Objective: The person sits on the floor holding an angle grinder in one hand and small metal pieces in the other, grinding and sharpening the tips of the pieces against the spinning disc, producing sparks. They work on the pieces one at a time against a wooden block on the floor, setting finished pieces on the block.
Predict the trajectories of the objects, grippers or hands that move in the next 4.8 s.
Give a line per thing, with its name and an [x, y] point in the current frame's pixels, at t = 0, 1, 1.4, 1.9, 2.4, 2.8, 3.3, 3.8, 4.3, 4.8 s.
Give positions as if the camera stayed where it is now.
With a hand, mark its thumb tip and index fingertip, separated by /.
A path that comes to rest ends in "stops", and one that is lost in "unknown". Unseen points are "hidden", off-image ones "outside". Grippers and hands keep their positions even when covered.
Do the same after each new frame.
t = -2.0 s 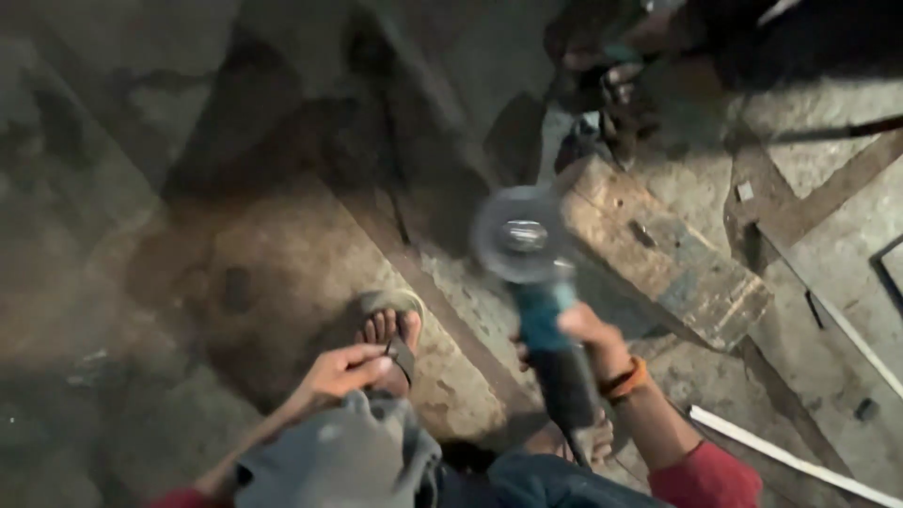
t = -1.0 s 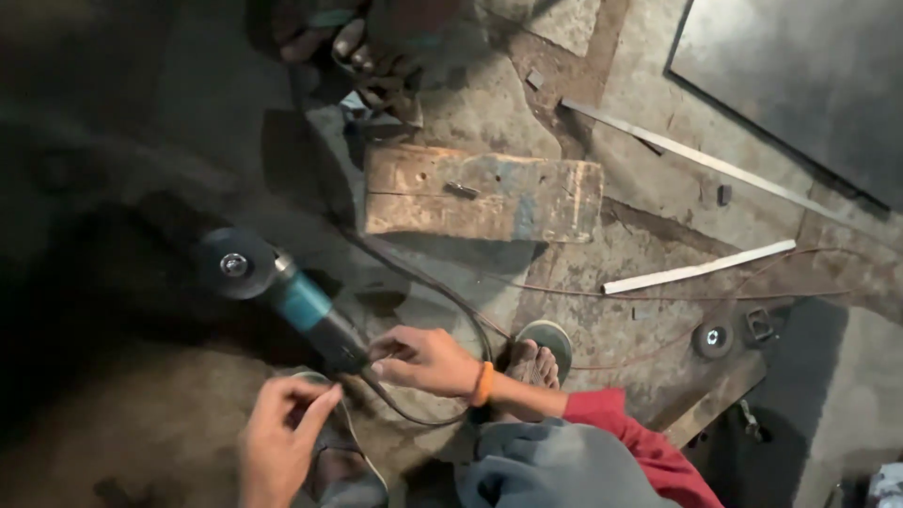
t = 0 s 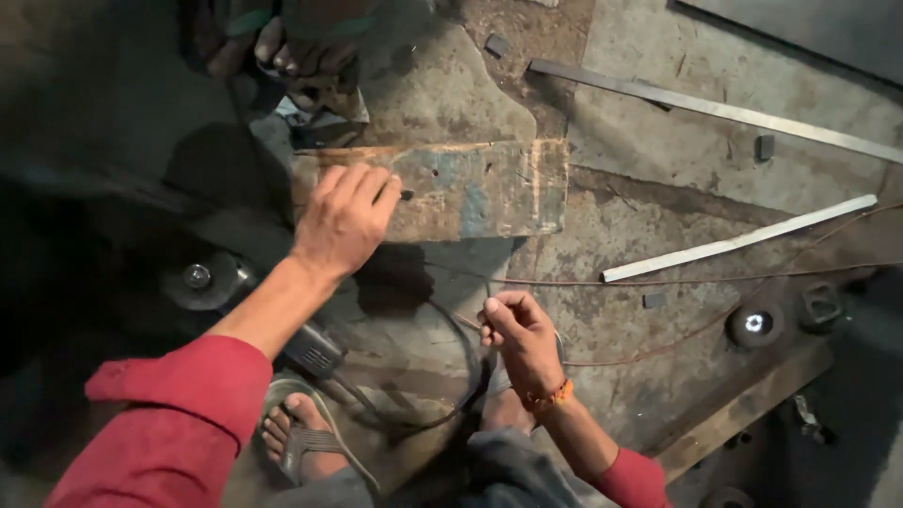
teal and black angle grinder: [254, 305] [254, 305] [254, 305] [254, 305] [254, 305] [254, 305] [262, 317] [265, 305] [363, 381] [670, 301]
short thin metal piece: [488, 294] [498, 310] [474, 313] [473, 283] [437, 188] [434, 215] stops
short thin metal piece: [401, 195] [423, 298] [426, 311] [428, 315] [401, 310] [230, 318] [198, 400] [119, 490] [271, 491] [548, 418]
left hand: [390, 203]/[392, 186] [399, 302]/[414, 291] [404, 311]/[421, 302] [400, 328]/[412, 307] [369, 327]/[383, 304] [173, 363]/[208, 327] [136, 457]/[174, 423] outside outside/[237, 493] [528, 417]/[543, 399]
right hand: [493, 306]/[490, 304] [527, 324]/[522, 306] [510, 320]/[506, 304] [499, 292]/[495, 275] [452, 201]/[446, 188] [346, 343]/[340, 309] [293, 360]/[298, 298] [266, 346]/[284, 295] [367, 420]/[336, 353] [702, 294]/[658, 276]

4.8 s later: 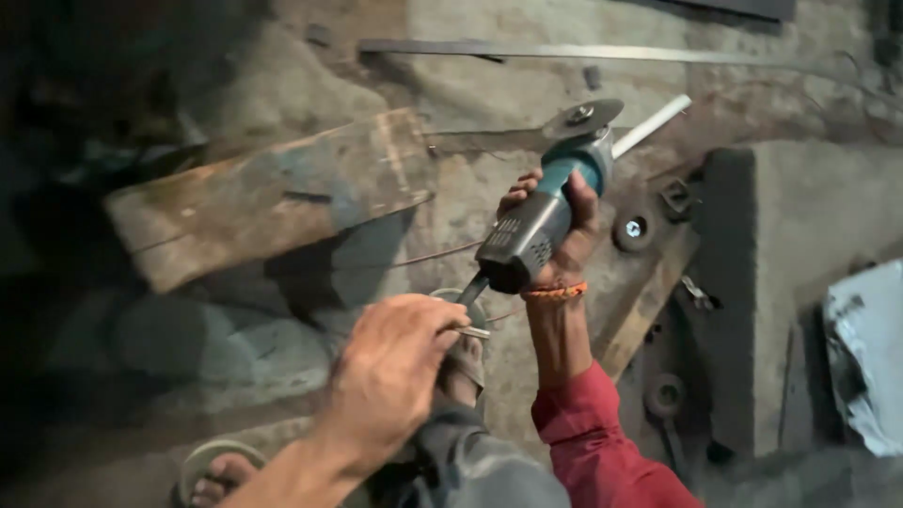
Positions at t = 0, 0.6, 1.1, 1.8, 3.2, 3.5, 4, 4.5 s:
teal and black angle grinder: [556, 190] [568, 211] [564, 255] [514, 276] [508, 276] stops
short thin metal piece: [471, 332] [528, 311] [446, 237] [424, 222] [427, 225] stops
left hand: [447, 336]/[454, 313] [501, 319]/[519, 294] [434, 246]/[434, 236] [412, 228]/[419, 223] [411, 227]/[419, 229] stops
right hand: [581, 175]/[541, 172] [584, 201]/[550, 201] [544, 263]/[537, 255] [499, 309]/[498, 271] [491, 310]/[489, 261] stops

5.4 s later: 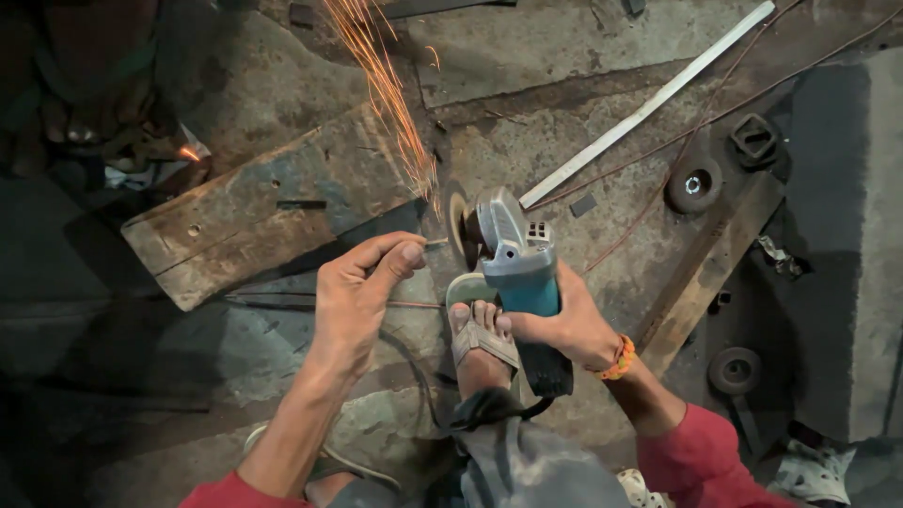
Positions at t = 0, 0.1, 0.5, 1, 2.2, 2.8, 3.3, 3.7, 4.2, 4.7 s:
teal and black angle grinder: [526, 285] [529, 283] [525, 286] [525, 282] [511, 291] [515, 289] [512, 292] [512, 290] [508, 291] [505, 292]
short thin metal piece: [430, 243] [432, 241] [430, 244] [402, 236] [410, 255] [415, 257] [414, 259] [412, 259] stops
left hand: [413, 252]/[422, 244] [413, 251]/[420, 242] [413, 252]/[421, 244] [387, 241]/[399, 236] [391, 263]/[401, 253] [392, 265]/[404, 256] [393, 266]/[405, 256] [390, 267]/[400, 257] stops
right hand: [508, 321]/[506, 259] [510, 318]/[510, 259] [508, 323]/[506, 261] [503, 319]/[505, 266] [491, 329]/[487, 265] [493, 326]/[492, 264] [494, 332]/[491, 262] [495, 328]/[492, 263] [489, 330]/[487, 266] [487, 333]/[485, 264]

